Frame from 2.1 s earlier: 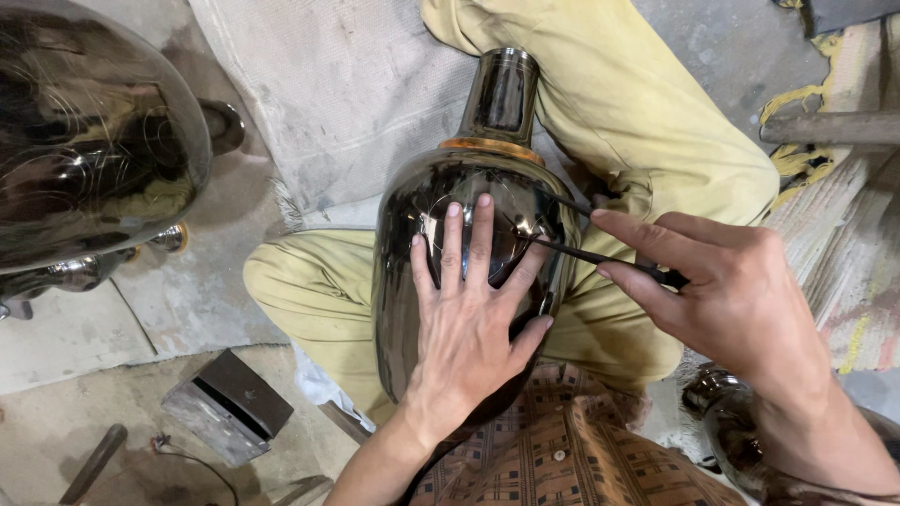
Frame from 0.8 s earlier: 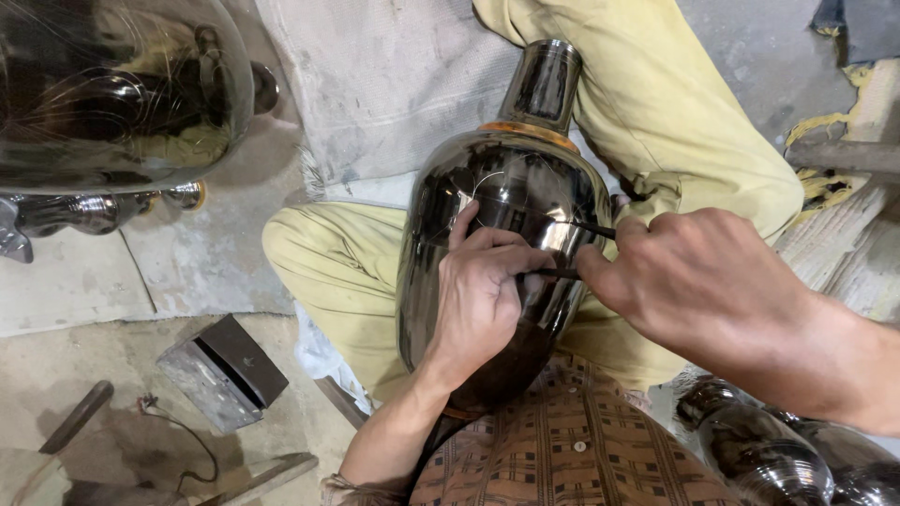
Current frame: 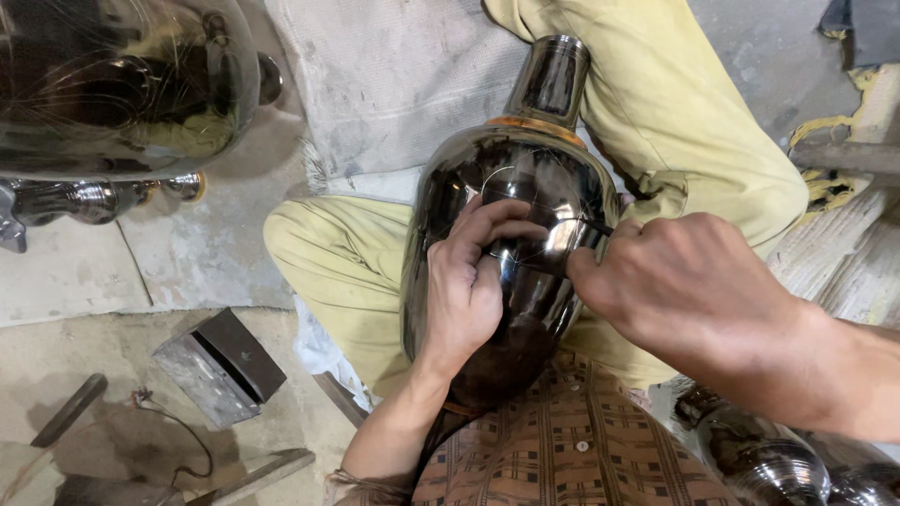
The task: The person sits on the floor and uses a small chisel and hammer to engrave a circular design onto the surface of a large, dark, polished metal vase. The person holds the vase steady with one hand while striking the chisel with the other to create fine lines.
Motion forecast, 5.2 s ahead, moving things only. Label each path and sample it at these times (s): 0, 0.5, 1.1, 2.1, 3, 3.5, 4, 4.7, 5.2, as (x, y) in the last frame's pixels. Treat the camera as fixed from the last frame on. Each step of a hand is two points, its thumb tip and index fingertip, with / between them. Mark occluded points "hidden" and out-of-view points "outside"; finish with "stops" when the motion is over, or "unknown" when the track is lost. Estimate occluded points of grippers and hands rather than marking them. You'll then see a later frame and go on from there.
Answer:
dark polished metal vase with orange neck ring: (509, 247) (507, 249) (515, 240) (519, 242) (516, 242) (505, 238) (503, 239) (517, 225) (543, 215)
black metal divider compass: (599, 239) (595, 240) (608, 254) (616, 254) (598, 249) (587, 233) (589, 234) (624, 247) (635, 233)
left hand: (486, 256)/(521, 208) (489, 260)/(527, 219) (505, 268)/(551, 218) (585, 294)/(584, 286) (480, 267)/(503, 184) (480, 260)/(512, 180) (486, 257)/(519, 183) (525, 267)/(562, 188) (531, 265)/(572, 189)
right hand: (657, 259)/(600, 253) (639, 261)/(595, 267) (681, 262)/(625, 234) (689, 240)/(649, 234) (668, 265)/(610, 249) (641, 278)/(562, 237) (635, 268)/(572, 238) (680, 246)/(609, 228) (661, 235)/(619, 197)

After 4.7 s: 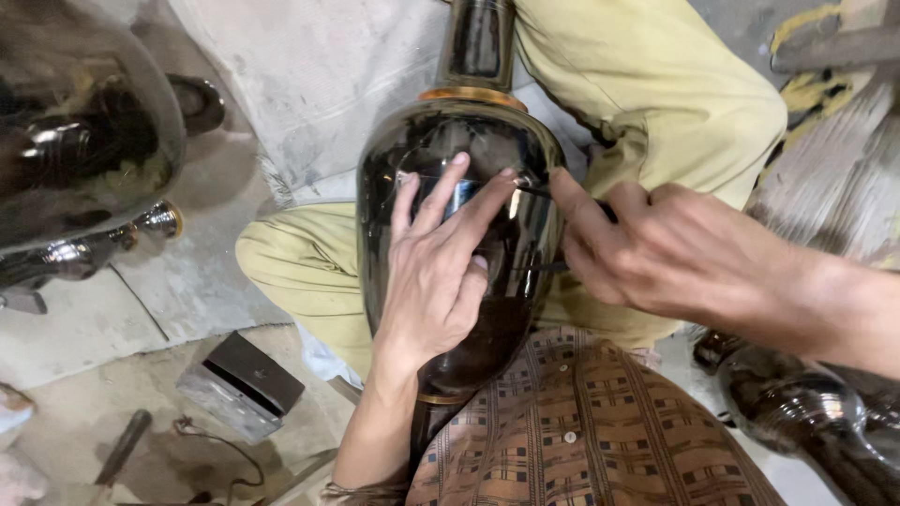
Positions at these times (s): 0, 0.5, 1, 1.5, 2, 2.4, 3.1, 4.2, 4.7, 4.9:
dark polished metal vase with orange neck ring: (461, 222) (488, 208) (487, 208) (483, 223) (482, 241) (482, 247) (472, 256) (447, 252) stops
black metal divider compass: (591, 225) (600, 208) (590, 204) (567, 247) hidden hidden hidden (534, 223) stops
left hand: (477, 265)/(503, 176) (483, 262)/(515, 175) (482, 265)/(512, 174) (475, 275)/(457, 159) (499, 297)/(498, 163) (513, 232)/(522, 185) (512, 221)/(516, 208) (442, 288)/(414, 174) stops
right hand: (650, 218)/(573, 207) (628, 208)/(578, 172) (629, 201)/(620, 155) (636, 195)/(609, 171) (538, 203)/(566, 178) (562, 202)/(560, 161) (437, 222)/(409, 142) (502, 271)/(509, 251) (509, 273)/(512, 249) (504, 266)/(510, 257)

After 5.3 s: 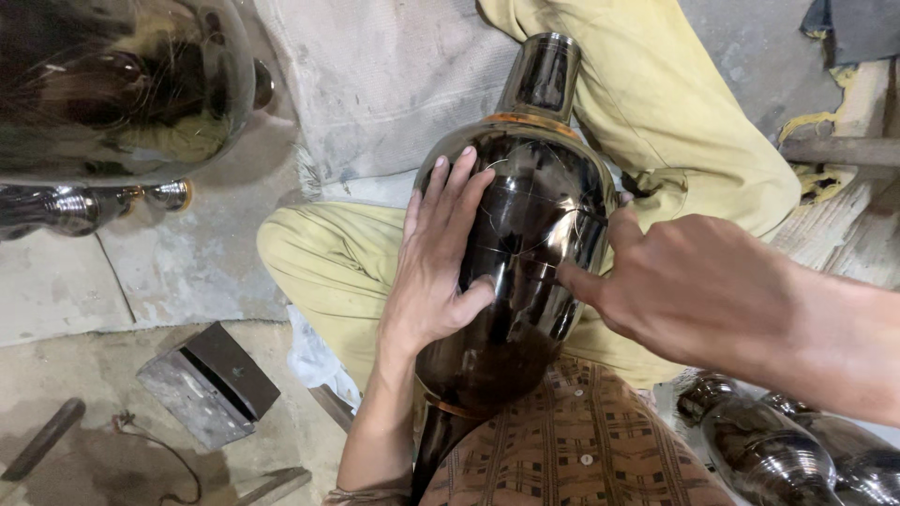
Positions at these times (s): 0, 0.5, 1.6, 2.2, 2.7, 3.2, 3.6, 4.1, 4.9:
dark polished metal vase with orange neck ring: (509, 245) (511, 241) (519, 240) (525, 237) (528, 240) (523, 253) (512, 254) (509, 246) (515, 228)
black metal divider compass: (598, 231) (589, 223) (612, 284) (630, 263) (640, 262) (719, 155) (654, 187) (708, 211) (664, 207)
left hand: (500, 278)/(480, 169) (498, 279)/(479, 167) (495, 284)/(475, 166) (490, 283)/(476, 162) (489, 289)/(480, 163) (453, 219)/(425, 156) (422, 224)/(414, 171) (409, 225)/(404, 175) (573, 281)/(583, 205)
right hand: (595, 276)/(576, 260) (594, 265)/(553, 254) (606, 302)/(599, 210) (643, 277)/(600, 213) (646, 276)/(600, 218) (672, 180)/(670, 140) (639, 189)/(621, 184) (679, 217)/(669, 180) (656, 233)/(662, 157)

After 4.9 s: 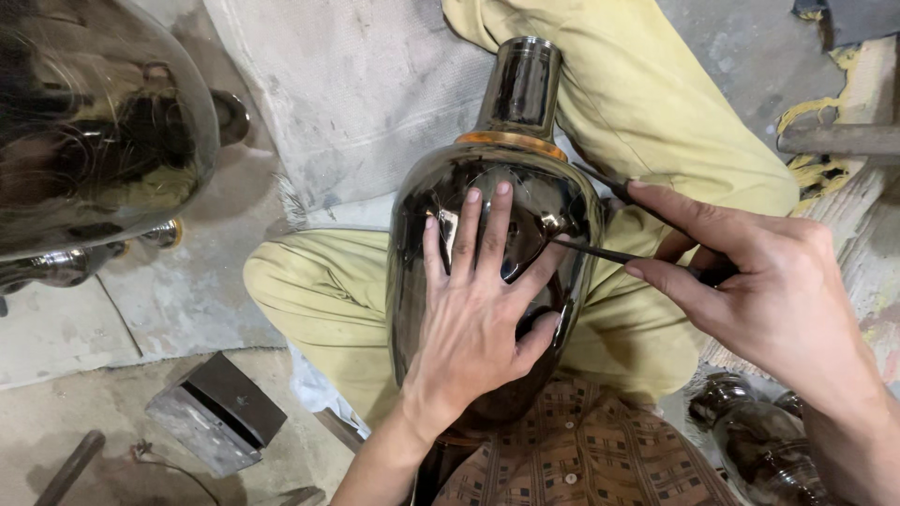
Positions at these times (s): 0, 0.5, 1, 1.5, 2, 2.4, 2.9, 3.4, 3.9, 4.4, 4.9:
dark polished metal vase with orange neck ring: (495, 263) (493, 258) (493, 258) (496, 255) (501, 254) (498, 249) (499, 274) (474, 277) (478, 269) (496, 256) (501, 250)
black metal divider compass: (644, 242) (640, 239) (639, 242) (642, 241) (648, 245) (623, 238) (589, 272) (565, 272) (585, 285) (610, 274) (611, 263)
left hand: (557, 315)/(563, 238) (553, 314)/(565, 234) (554, 314)/(565, 238) (555, 314)/(565, 234) (556, 312)/(566, 236) (555, 311)/(563, 237) (433, 315)/(420, 254) (434, 307)/(434, 237) (478, 310)/(504, 238) (493, 302)/(537, 231) (496, 301)/(535, 228)
right hand: (638, 267)/(639, 190) (633, 265)/(643, 192) (636, 273)/(632, 195) (633, 270)/(632, 186) (635, 279)/(626, 191) (633, 274)/(617, 195) (641, 303)/(554, 263) (605, 294)/(568, 273) (626, 302)/(600, 284) (649, 299)/(649, 262) (654, 293)/(646, 258)

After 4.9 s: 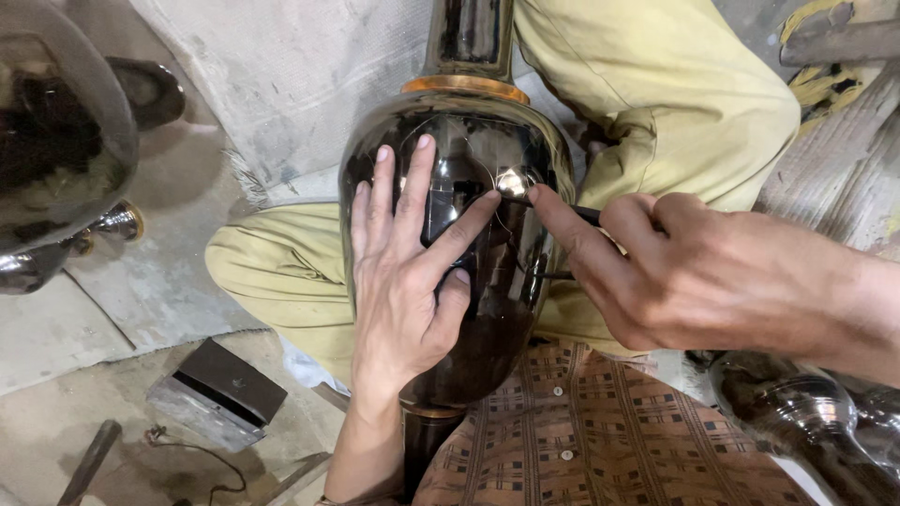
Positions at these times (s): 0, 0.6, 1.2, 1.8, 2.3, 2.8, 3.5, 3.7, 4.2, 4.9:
dark polished metal vase with orange neck ring: (454, 225) (447, 255) (445, 269) (428, 258) (437, 262) (436, 253) (440, 244) (440, 245) (449, 236) (459, 231)
black metal divider compass: (582, 228) (505, 283) (501, 245) (519, 259) (511, 236) (565, 164) (570, 162) (567, 165) (569, 166) (612, 223)
left hand: (455, 281)/(490, 197) (520, 266)/(519, 227) (524, 244)/(513, 225) (521, 252)/(517, 218) (508, 240)/(514, 220) (507, 259)/(456, 205) (517, 289)/(501, 229) (514, 289)/(501, 232) (512, 283)/(505, 223) (508, 289)/(506, 239)
right hand: (630, 257)/(620, 219) (527, 292)/(436, 181) (488, 299)/(432, 242) (506, 297)/(489, 265) (515, 252)/(439, 248) (564, 216)/(515, 148) (557, 231)/(510, 165) (555, 227)/(508, 162) (559, 234)/(525, 165) (573, 280)/(573, 189)

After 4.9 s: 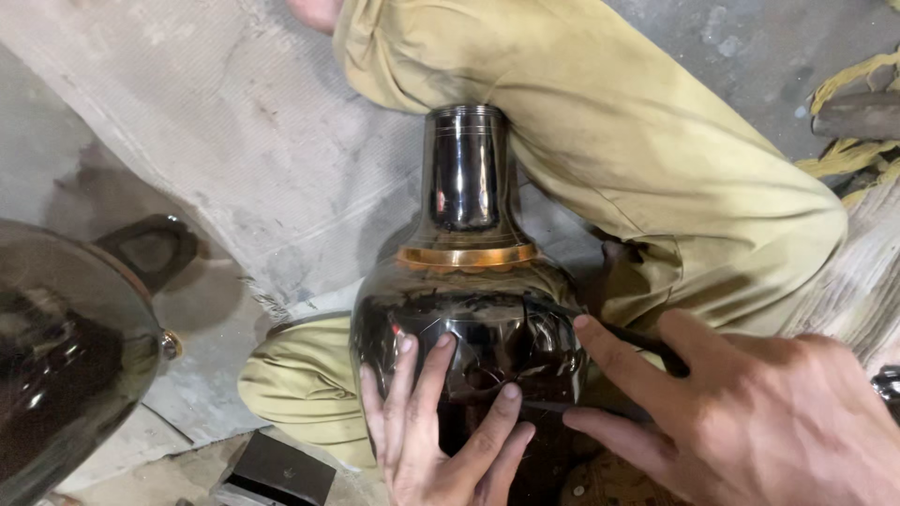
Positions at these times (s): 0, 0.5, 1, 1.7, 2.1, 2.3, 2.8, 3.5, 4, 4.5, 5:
dark polished metal vase with orange neck ring: (470, 377) (471, 374) (468, 372) (453, 402) (453, 391) (450, 386) (457, 382) (468, 372) (462, 374) (453, 411) (464, 405)
black metal divider compass: (630, 365) (637, 388) (638, 390) (586, 355) (575, 312) (568, 310) (604, 318) (633, 366) (626, 359) (568, 351) (557, 382)
left hand: (529, 433)/(520, 391) (527, 432)/(520, 395) (525, 430)/(517, 393) (520, 421)/(436, 366) (535, 435)/(509, 396) (531, 429)/(513, 397) (530, 428)/(519, 391) (524, 418)/(520, 386) (525, 410)/(519, 384) (474, 422)/(437, 361) (487, 441)/(382, 358)
right hand: (597, 437)/(583, 318) (602, 460)/(600, 342) (596, 453)/(602, 343) (585, 426)/(533, 327) (585, 405)/(521, 307) (579, 403)/(512, 300) (584, 402)/(546, 283) (595, 432)/(600, 310) (593, 421)/(602, 306) (570, 401)/(574, 296) (619, 412)/(529, 376)

